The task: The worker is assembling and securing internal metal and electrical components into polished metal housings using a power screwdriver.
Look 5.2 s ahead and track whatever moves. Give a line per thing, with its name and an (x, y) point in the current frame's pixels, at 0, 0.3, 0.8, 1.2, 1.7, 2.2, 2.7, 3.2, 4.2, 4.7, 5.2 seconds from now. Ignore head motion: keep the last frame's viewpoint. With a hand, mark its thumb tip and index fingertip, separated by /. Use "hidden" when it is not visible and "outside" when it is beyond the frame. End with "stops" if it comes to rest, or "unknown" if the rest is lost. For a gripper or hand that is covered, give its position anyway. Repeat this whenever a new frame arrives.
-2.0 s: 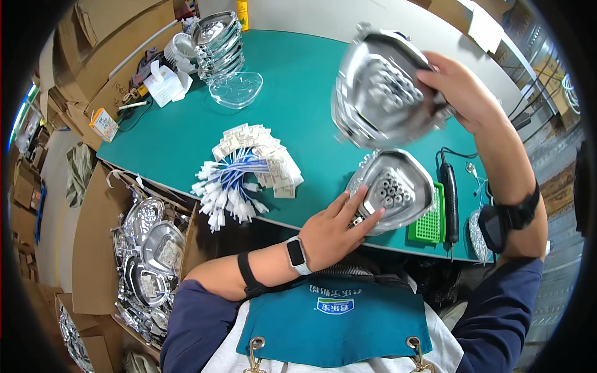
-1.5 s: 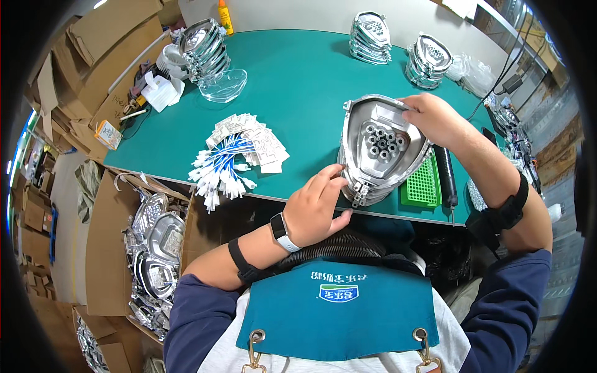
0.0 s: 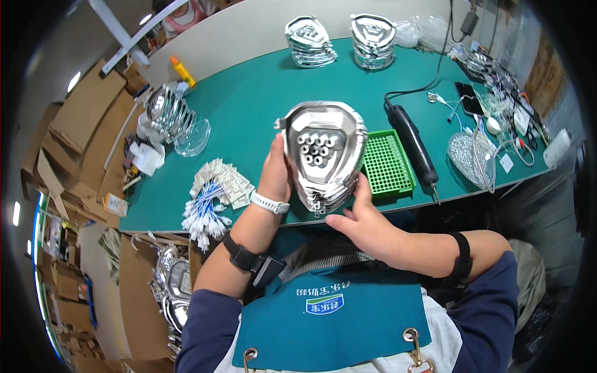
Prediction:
stack of polished metal housings: (324, 160) (281, 165) (282, 166) (287, 164) (302, 157) (310, 152) (320, 163) (325, 163) (342, 159) stops
polished metal housing: (322, 149) (265, 153) (262, 151) (266, 151) (300, 143) (319, 133) (330, 143) (337, 141) (356, 135) stops
left hand: (278, 132)/(303, 127) (242, 151)/(263, 141) (241, 169)/(279, 176) (231, 168)/(277, 173) (285, 173)/(264, 152) (280, 204)/(268, 169) (280, 211)/(273, 178) (292, 213)/(285, 176) (293, 207)/(273, 166) (286, 198)/(267, 159) (277, 200)/(266, 167)
right hand: (329, 217)/(357, 171) (302, 229)/(320, 173) (330, 232)/(314, 185) (336, 236)/(310, 191) (355, 200)/(352, 153) (351, 148)/(344, 137) (363, 163)/(360, 156) (375, 170)/(364, 164) (364, 173)/(364, 158) stops

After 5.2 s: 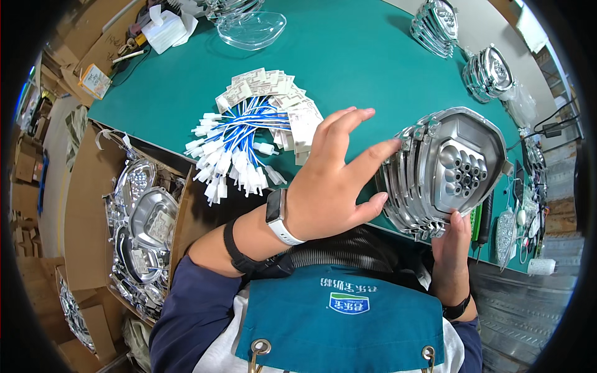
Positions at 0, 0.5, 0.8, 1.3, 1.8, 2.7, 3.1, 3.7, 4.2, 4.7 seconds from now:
stack of polished metal housings: (437, 173) (437, 173) (436, 174) (397, 166) (391, 168) (387, 168) (379, 166) (429, 178) (429, 186) (429, 186)
polished metal housing: (464, 165) (465, 164) (465, 165) (415, 160) (407, 152) (407, 153) (396, 152) (446, 173) (451, 174) (451, 174)
black power screwdriver: (487, 218) (487, 218) (487, 218) (487, 218) (487, 218) (487, 218) (487, 218) (487, 218) (479, 193) (484, 183)
white circuit board with wire: hidden hidden hidden hidden hidden hidden hidden hidden (294, 105) (304, 70)
left hand: (375, 191)/(398, 148) (367, 193)/(383, 156) (364, 196)/(375, 165) (364, 149)/(342, 104) (353, 146)/(334, 99) (347, 139)/(345, 116) (338, 145)/(324, 103) (409, 181)/(383, 122) (281, 127)/(314, 110) (285, 76)/(306, 50)
right hand: (456, 211)/(453, 184) (458, 211)/(455, 184) (454, 212)/(454, 184) (407, 241)/(435, 180) (394, 246)/(419, 200) (396, 245)/(427, 187) (401, 247)/(438, 185) (485, 223)/(500, 190) (484, 196)/(491, 173) (485, 182)/(487, 178)

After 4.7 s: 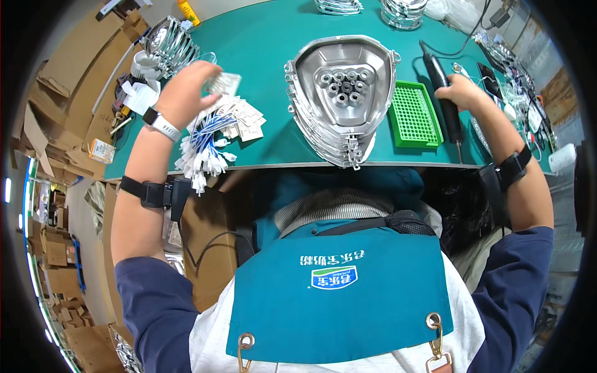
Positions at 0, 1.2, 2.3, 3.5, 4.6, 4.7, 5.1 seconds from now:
black power screwdriver: (444, 96) (494, 137) (530, 144) (489, 84) (472, 107) (463, 100) (449, 82)
white circuit board with wire: (224, 84) (330, 94) (351, 93) (353, 98) (357, 91) stops
left hand: (215, 93)/(218, 72) (325, 114)/(317, 79) (344, 115)/(344, 77) (356, 116)/(346, 78) (353, 117)/(347, 77) (354, 116)/(347, 76) (358, 116)/(351, 77)
right hand: (440, 93)/(445, 91) (507, 136)/(488, 99) (553, 149)/(544, 93) (484, 86)/(469, 55) (513, 211)/(531, 46) (495, 195)/(513, 30) (483, 154)/(482, 2)

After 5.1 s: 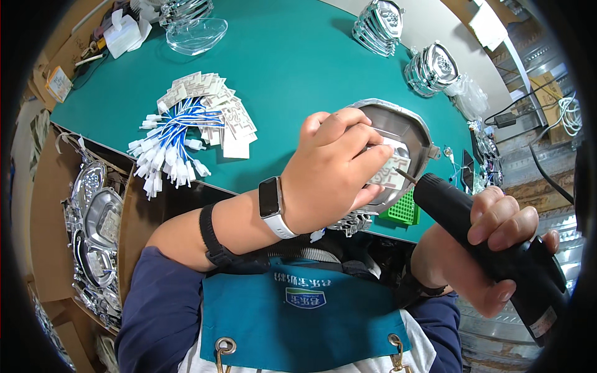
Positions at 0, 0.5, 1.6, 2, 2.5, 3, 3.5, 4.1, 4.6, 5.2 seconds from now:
polished metal housing: (390, 154) (390, 154) (390, 154) (390, 154) (390, 154) (390, 154) (390, 154) (385, 158) (159, 49) (81, 245)
black power screwdriver: (493, 250) (500, 216) (481, 202) (484, 205) (511, 251) (491, 247) (489, 235) (521, 262) (485, 205) (478, 177)
white circuit board with wire: (388, 168) (390, 165) (377, 167) (381, 166) (384, 166) (384, 165) (384, 166) (389, 167) (153, 64) hidden
left hand: (369, 187)/(390, 154) (374, 184)/(392, 153) (361, 180)/(379, 149) (369, 185)/(380, 143) (366, 184)/(377, 148) (370, 182)/(379, 147) (370, 184)/(381, 151) (374, 187)/(391, 151) (282, 73)/(290, 76) (72, 248)/(64, 251)
right hand: (489, 319)/(552, 243) (507, 278)/(548, 187) (488, 204)/(490, 174) (481, 213)/(483, 176) (532, 283)/(552, 235) (498, 324)/(556, 235) (492, 303)/(540, 213) (532, 316)/(568, 246) (487, 203)/(491, 176) (467, 172)/(479, 160)

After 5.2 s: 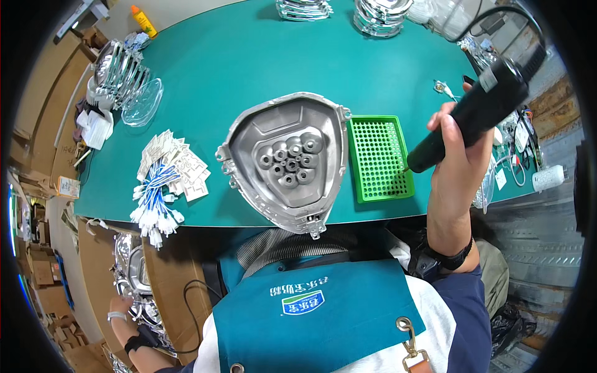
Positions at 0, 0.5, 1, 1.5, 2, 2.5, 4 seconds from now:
black power screwdriver: (469, 115) (503, 171) (512, 188) (519, 223) (414, 302) (401, 256) (479, 135)
white circuit board with wire: hidden hidden (184, 134) (233, 147) (307, 161) stops
left hand: (131, 298)/(125, 303) (149, 195)/(145, 176) (174, 143)/(176, 120) (217, 174)/(205, 133) (300, 184)/(291, 150) (302, 181)/(291, 148) (292, 185)/(284, 149)
right hand: (447, 114)/(463, 90) (516, 165)/(524, 127) (531, 201)/(538, 134) unknown

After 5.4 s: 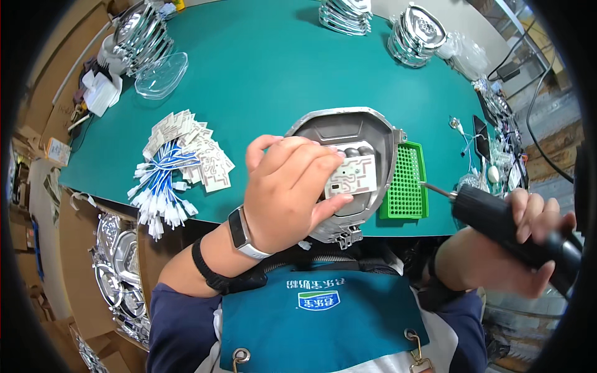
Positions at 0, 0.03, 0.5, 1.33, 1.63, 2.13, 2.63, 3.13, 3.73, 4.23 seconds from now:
polished metal housing: (345, 168) (345, 168) (345, 168) (352, 171) (239, 143) (102, 271) hidden hidden hidden hidden
black power screwdriver: (518, 231) (511, 233) (466, 239) (523, 248) (505, 191) (493, 172) (489, 153) (509, 210) (510, 218) (516, 229)
white circuit board with wire: (352, 175) (351, 175) (353, 174) (358, 176) (236, 137) hidden hidden hidden hidden hidden
white circuit board with wire: hidden hidden hidden hidden hidden hidden hidden (210, 159) (218, 166) (203, 100)
left hand: (345, 196)/(335, 158) (345, 196)/(336, 159) (348, 194)/(342, 161) (352, 196)/(352, 160) (204, 150)/(222, 116) (82, 267)/(77, 263) (96, 210)/(90, 199) (196, 167)/(218, 148) (209, 175)/(229, 163) (190, 115)/(189, 87)
right hand: (544, 280)/(569, 203) (537, 290)/(568, 206) (473, 325)/(543, 185) (542, 295)/(574, 218) (508, 194)/(516, 153) (493, 188)/(484, 137) (482, 153)/(484, 127) (527, 210)/(526, 187) (541, 239)/(547, 184) (542, 261)/(555, 199)

